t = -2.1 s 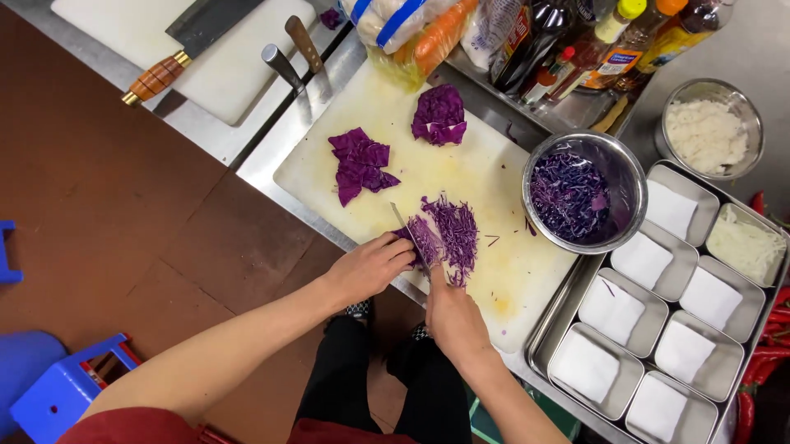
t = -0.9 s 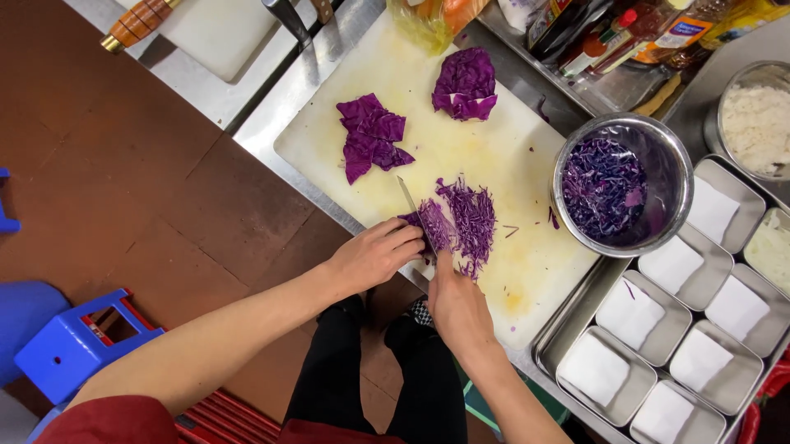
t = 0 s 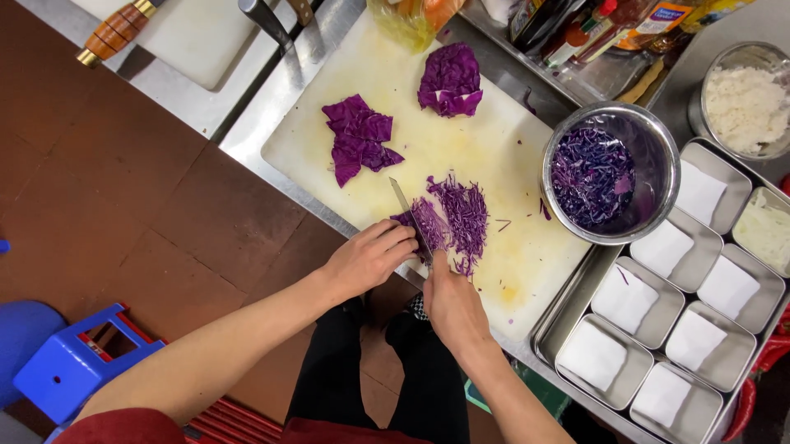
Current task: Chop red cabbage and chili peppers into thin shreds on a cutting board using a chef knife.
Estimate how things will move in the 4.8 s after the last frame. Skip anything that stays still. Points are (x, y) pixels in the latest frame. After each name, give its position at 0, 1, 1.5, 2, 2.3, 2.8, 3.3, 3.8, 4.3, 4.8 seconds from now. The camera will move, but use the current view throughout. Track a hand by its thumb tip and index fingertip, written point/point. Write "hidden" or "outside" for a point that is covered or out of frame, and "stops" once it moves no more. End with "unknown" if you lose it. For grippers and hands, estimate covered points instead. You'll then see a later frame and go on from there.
chef knife with dark wooden handle: (417, 229) (504, 248) (492, 268) (524, 314) (522, 331) (525, 284) (509, 294) (468, 271) (452, 249) (703, 266)
folded red cabbage leaves: (406, 224) (439, 366) hidden hidden hidden hidden hidden hidden hidden hidden
pile of shredded red cabbage: (462, 220) (467, 231) (479, 218) (468, 215) (467, 226) (464, 230) (464, 227) (463, 228) (456, 220) (696, 187)
left hand: (416, 251)/(415, 248) (456, 372)/(455, 361) (444, 345)/(456, 336) (471, 270)/(487, 248) (454, 234)/(468, 217) (459, 204)/(458, 194) (443, 198)/(446, 178) (476, 220)/(472, 182) (471, 211)/(479, 182) (696, 180)/(726, 144)
right hand: (435, 280)/(433, 274) (496, 289)/(515, 258) (482, 315)/(536, 258) (501, 351)/(561, 292) (502, 381)/(516, 361) (506, 312)/(511, 298) (496, 329)/(492, 317) (451, 306)/(446, 297) (432, 282)/(419, 280) (617, 295)/(582, 300)

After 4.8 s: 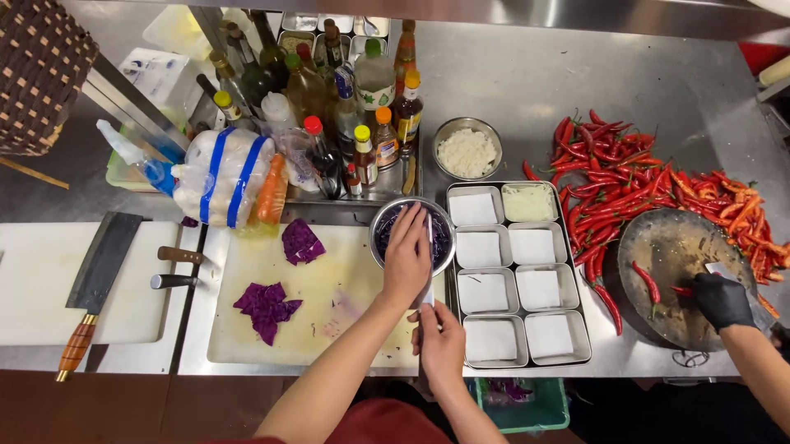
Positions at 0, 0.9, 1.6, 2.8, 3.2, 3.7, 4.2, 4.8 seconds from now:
chef knife with dark wooden handle: (430, 277) (503, 327) (429, 352) (394, 326) stops
small red cabbage scrap: hidden hidden (430, 222) (583, 438) hidden hidden hidden hidden
left hand: (420, 232)/(420, 210) (436, 243)/(432, 233) (433, 222)/(430, 224) (579, 440)/(576, 433) (567, 406)/(572, 401) (419, 248)/(423, 245) (416, 248)/(424, 236) (406, 266)/(427, 241)
right hand: (426, 308)/(413, 322) (507, 346)/(497, 355) (444, 379)/(442, 362) outside (693, 421)/(696, 418) (672, 288)/(678, 281) (680, 302)/(678, 298) (687, 304)/(683, 302)

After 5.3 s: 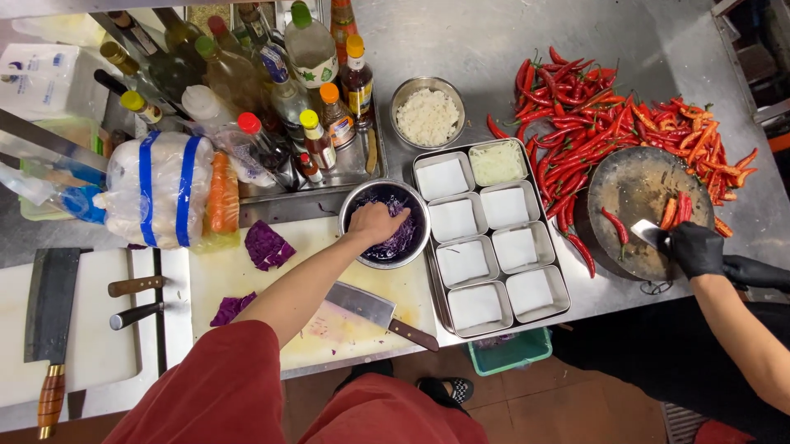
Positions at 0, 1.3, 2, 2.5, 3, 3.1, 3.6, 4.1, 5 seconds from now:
left hand: (409, 210)/(384, 231) (388, 242)/(394, 227) (384, 233)/(396, 222) (382, 242)/(392, 218) (377, 229)/(380, 222) (375, 224)/(380, 219) (376, 224)/(376, 219) (385, 222)/(387, 219) (375, 215)/(380, 209)
right hand: (643, 229)/(676, 239) (635, 226)/(628, 223) (664, 240)/(663, 239) (660, 218)/(660, 229) (549, 365)/(553, 365) (501, 361)/(502, 360) (457, 258)/(460, 255) (459, 261)/(462, 259) (451, 252)/(455, 248)

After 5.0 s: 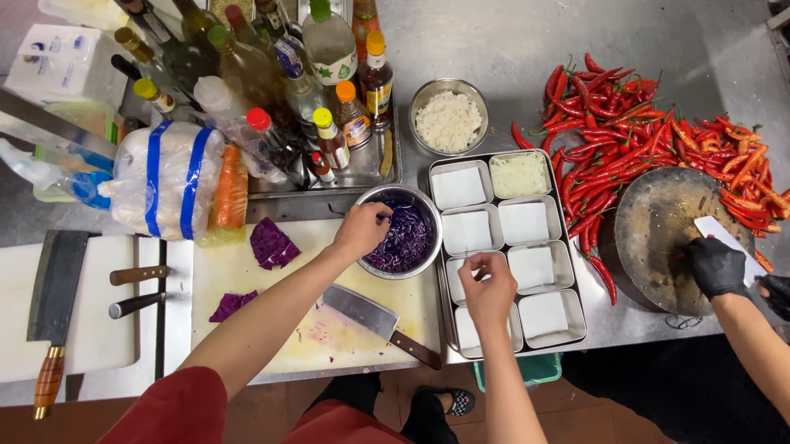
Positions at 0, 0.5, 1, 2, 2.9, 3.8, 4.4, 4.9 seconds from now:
chef knife with dark wooden handle: (381, 324) (381, 324) (381, 324) (374, 315) (375, 324) (365, 323) (367, 321) (370, 331)
rolled red cabbage leaf: hidden hidden hidden (237, 311) (342, 329) (356, 335) (363, 330) (366, 330)
left hand: (384, 220)/(389, 214) (401, 249)/(402, 241) (396, 228)/(404, 229) (257, 306)/(243, 293) (345, 343)/(344, 329) (364, 343)/(357, 333) (369, 344)/(363, 338) (372, 343)/(366, 336)
right hand: (461, 265)/(465, 261) (460, 286)/(460, 280) (663, 292)/(665, 282) (401, 348)/(409, 328) (394, 340)/(393, 337) (390, 345)/(387, 333) (390, 346)/(387, 334) (395, 354)/(394, 343)

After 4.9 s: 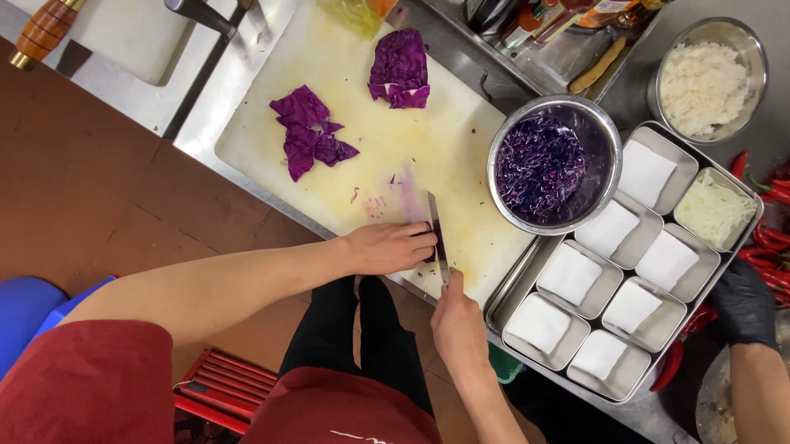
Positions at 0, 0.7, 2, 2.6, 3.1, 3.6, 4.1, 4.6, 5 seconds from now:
chef knife with dark wooden handle: (441, 250) (439, 243) (433, 230) (433, 225) (436, 238) (434, 231) stops
right hand: (445, 289)/(449, 278) (442, 279)/(446, 272) (439, 271)/(441, 268) (440, 271)/(445, 260) (442, 277)/(448, 263) (439, 276)/(448, 261) (441, 280)/(449, 262) (444, 286)/(441, 275) (442, 280)/(440, 269)

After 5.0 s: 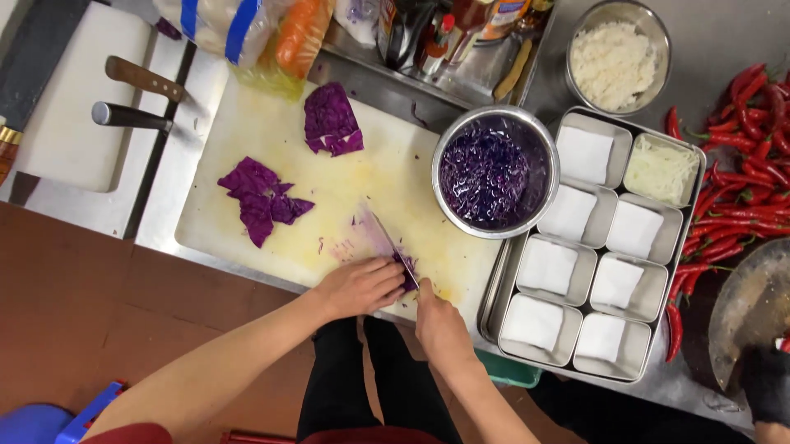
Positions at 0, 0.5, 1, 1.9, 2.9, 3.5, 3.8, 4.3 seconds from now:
chef knife with dark wooden handle: (400, 260) (399, 254) (399, 260) hidden (405, 265) (407, 269) (404, 260) (411, 277)
left hand: (405, 288)/(405, 275) (403, 290)/(406, 276) (402, 293)/(404, 276) (388, 293)/(400, 278) (398, 290)/(396, 280) stops
right hand: (427, 305)/(423, 295) (426, 307)/(423, 302) (431, 313)/(423, 296) (415, 285)/(422, 267) (423, 310)/(423, 301) (424, 311)/(425, 301) (428, 308)/(426, 306) (431, 313)/(427, 313)

